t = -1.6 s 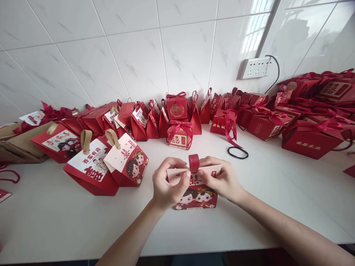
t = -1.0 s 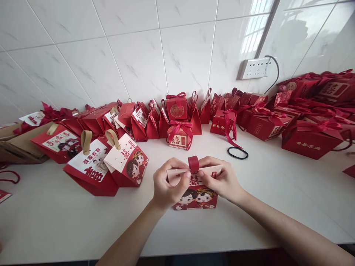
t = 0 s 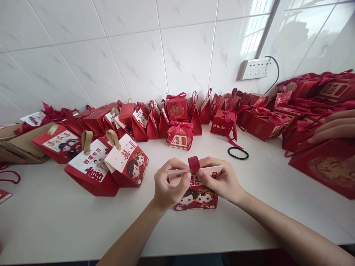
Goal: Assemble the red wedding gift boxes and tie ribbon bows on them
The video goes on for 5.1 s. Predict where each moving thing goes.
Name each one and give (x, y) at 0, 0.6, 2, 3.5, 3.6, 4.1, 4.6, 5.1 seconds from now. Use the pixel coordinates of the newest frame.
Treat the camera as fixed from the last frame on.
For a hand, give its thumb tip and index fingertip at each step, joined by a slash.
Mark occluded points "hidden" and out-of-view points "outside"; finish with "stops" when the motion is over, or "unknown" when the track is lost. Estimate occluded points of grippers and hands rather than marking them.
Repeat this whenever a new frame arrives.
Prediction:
red and white cartoon couple gift box with red loop: (195, 190) (179, 170) (168, 152) (148, 157) (137, 159) stops
left hand: (189, 172)/(187, 174) (198, 177)/(174, 146) (146, 144)/(152, 142) (176, 165)/(169, 151) (173, 164)/(167, 150) (175, 166)/(180, 156) (176, 168)/(183, 165) (178, 169)/(185, 166)
right hand: (194, 171)/(194, 174) (190, 184)/(180, 166) (191, 187)/(187, 191) (189, 189)/(184, 188) (189, 189)/(184, 188) (201, 149)/(196, 150) (200, 132)/(199, 127) (206, 128)/(217, 124)

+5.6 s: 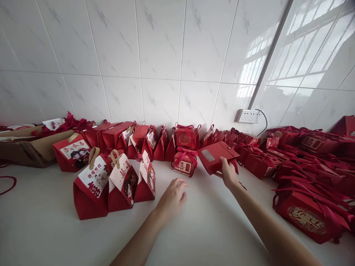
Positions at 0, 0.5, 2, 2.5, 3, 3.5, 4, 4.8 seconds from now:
plain red gift box with clear window: (217, 157) (209, 181) (209, 191) (203, 199) (199, 185) (214, 180) (213, 180) (206, 182)
left hand: (183, 192)/(190, 187) (199, 198)/(183, 168) (193, 190)/(190, 182) (187, 182)/(192, 179) (182, 177)/(179, 169) (201, 196)/(202, 182) (201, 198)/(200, 186) (196, 188)/(188, 169)
right hand: (220, 157)/(219, 157) (216, 174)/(203, 174) (217, 180)/(212, 182) (217, 190)/(210, 200) (210, 190)/(198, 182) (222, 182)/(218, 184) (222, 181)/(217, 183) (214, 174)/(203, 175)

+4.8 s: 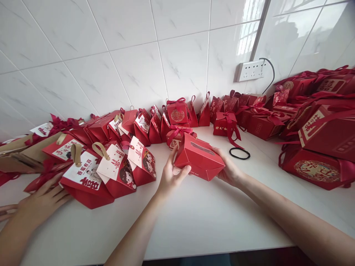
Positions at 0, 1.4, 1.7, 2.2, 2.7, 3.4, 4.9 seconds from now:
plain red gift box with clear window: (199, 157) (165, 154) (164, 153) (165, 155) (161, 155) stops
left hand: (191, 165)/(182, 147) (164, 161)/(148, 149) (176, 173)/(179, 166) (192, 172)/(187, 156) (188, 166)/(179, 151) (198, 175)/(201, 160) (199, 173)/(199, 180)
right hand: (210, 147)/(200, 149) (207, 163)/(200, 149) (205, 164)/(197, 154) (204, 163)/(198, 162) (203, 164)/(197, 165) (201, 165)/(197, 168) (207, 181)/(215, 189)

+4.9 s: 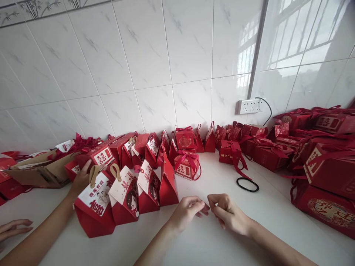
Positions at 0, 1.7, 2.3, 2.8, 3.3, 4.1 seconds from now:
red floral gift box with gold characters and ribbon loop: (163, 151) hidden (207, 161) (204, 187) (208, 193) (213, 208)
right hand: (215, 212)/(225, 222) (201, 206)/(213, 210) (225, 171)/(213, 173) (212, 181)/(210, 174) (218, 180)/(218, 167) (224, 191)/(220, 188)

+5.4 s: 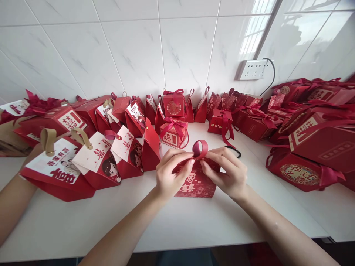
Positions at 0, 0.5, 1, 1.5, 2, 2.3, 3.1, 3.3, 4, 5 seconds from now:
left hand: (191, 158)/(195, 156) (190, 157)/(195, 155) (190, 157)/(195, 157) (190, 160)/(194, 159) (191, 160)/(195, 158) (190, 158)/(195, 158) (193, 161)/(194, 161) (195, 161)/(194, 160) (192, 160)/(196, 160) (198, 162)/(199, 163)

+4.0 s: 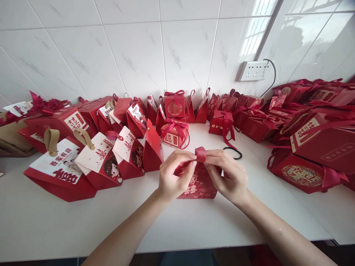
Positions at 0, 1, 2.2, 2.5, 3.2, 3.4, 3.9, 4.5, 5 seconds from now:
red floral gift box with gold characters and ribbon loop: (197, 180) (200, 182) (202, 182) (201, 182) (201, 182) (200, 181) (199, 151) (209, 138) (175, 151)
left hand: (193, 161)/(197, 161) (199, 163)/(200, 163) (199, 162)/(198, 163) (197, 161)/(198, 161) (197, 161)/(198, 161) (195, 159)/(195, 158) (180, 149)/(177, 135) (186, 160)/(186, 146) (198, 178)/(208, 181)
right hand: (209, 163)/(199, 164) (208, 158)/(206, 160) (203, 159)/(206, 162) (207, 162)/(206, 153) (206, 160)/(208, 160) (207, 163)/(208, 150) (207, 144)/(203, 148) (216, 140)/(216, 138) (199, 175)/(194, 176)

